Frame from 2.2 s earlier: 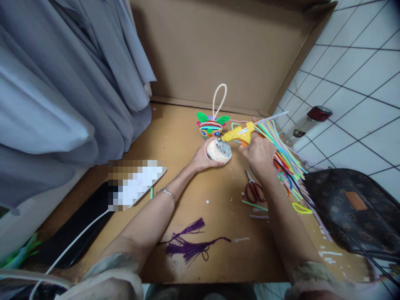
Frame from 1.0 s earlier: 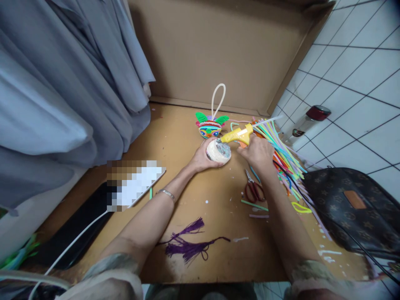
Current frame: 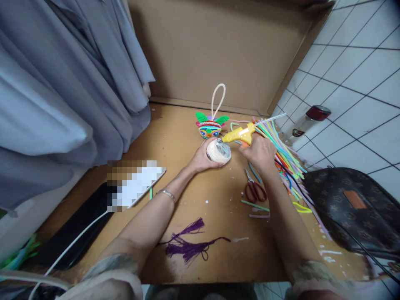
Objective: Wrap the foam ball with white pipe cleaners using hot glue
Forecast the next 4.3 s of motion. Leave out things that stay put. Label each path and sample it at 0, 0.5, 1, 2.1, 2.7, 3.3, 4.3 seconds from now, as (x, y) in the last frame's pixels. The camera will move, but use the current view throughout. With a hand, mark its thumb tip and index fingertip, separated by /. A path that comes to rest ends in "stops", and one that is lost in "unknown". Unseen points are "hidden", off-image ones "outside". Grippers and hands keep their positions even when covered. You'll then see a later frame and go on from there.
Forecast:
yellow hot glue gun: (241, 133) (241, 134) (242, 133) (240, 134) (240, 134) (242, 134) (248, 145)
right hand: (242, 146)/(249, 143) (241, 145)/(249, 142) (243, 145)/(249, 142) (240, 144)/(247, 141) (241, 145)/(247, 143) (241, 145)/(248, 142) (248, 150)/(255, 150)

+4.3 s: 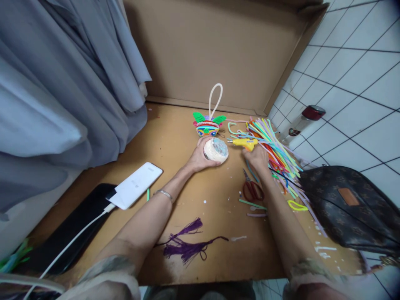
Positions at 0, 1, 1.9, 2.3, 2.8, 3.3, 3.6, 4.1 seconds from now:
yellow hot glue gun: (245, 144) hidden (248, 169) stops
white pipe cleaner: hidden (223, 152) (240, 148) (238, 149) (237, 151) stops
left hand: (220, 164)/(215, 139) (223, 169)/(221, 143) stops
right hand: (245, 150)/(253, 149) (221, 154)/(217, 139) (231, 149)/(227, 151) (227, 152)/(225, 154) stops

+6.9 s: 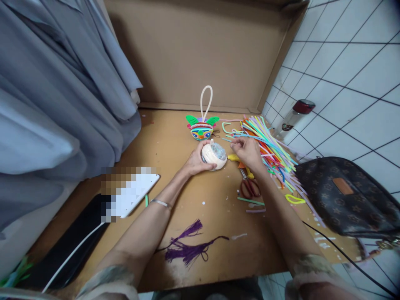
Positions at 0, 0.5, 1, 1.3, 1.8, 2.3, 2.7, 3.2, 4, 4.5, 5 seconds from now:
yellow hot glue gun: (240, 163) (238, 158) (237, 157) (242, 137) (234, 135) stops
left hand: (216, 167)/(212, 143) (213, 161)/(205, 138) (213, 161)/(206, 139) (213, 162)/(208, 140) (215, 166)/(213, 142) stops
right hand: (232, 145)/(230, 144) (230, 158)/(239, 155) (237, 161)/(244, 155) (243, 143)/(251, 142) (236, 141)/(243, 140) (233, 143)/(241, 141) stops

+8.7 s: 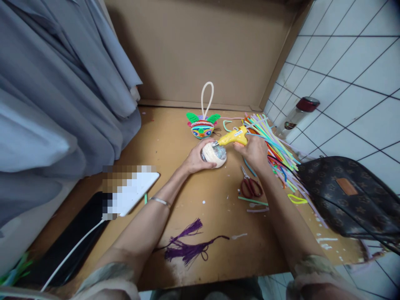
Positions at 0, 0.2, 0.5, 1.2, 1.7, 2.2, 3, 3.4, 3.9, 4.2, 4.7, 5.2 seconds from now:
yellow hot glue gun: (235, 137) (235, 136) (237, 137) (235, 138) (237, 149) (253, 159) stops
left hand: (216, 166)/(215, 142) (216, 166)/(215, 142) (216, 166)/(215, 142) (216, 166)/(215, 142) (209, 156)/(205, 138) (213, 161)/(210, 141) (217, 166)/(216, 143) stops
right hand: (237, 144)/(242, 144) (237, 144)/(242, 144) (238, 145)/(243, 144) (235, 145)/(241, 145) (238, 153)/(246, 149) (237, 151)/(245, 147) (224, 146)/(219, 147) (223, 148)/(219, 150) (222, 151)/(218, 153) stops

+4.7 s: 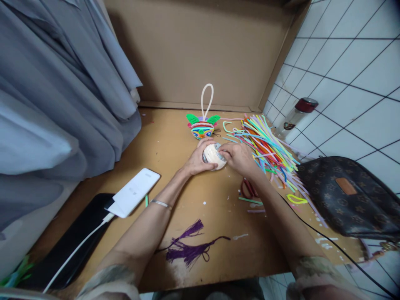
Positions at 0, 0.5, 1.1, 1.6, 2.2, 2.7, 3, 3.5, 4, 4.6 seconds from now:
right hand: (222, 152)/(217, 154) (222, 152)/(218, 154) (221, 151)/(217, 152) (221, 151)/(217, 151) (222, 150)/(217, 150) (217, 154)/(213, 153) (215, 154)/(212, 154) (216, 153)/(213, 151) (218, 154)/(214, 156) (224, 143)/(221, 152)

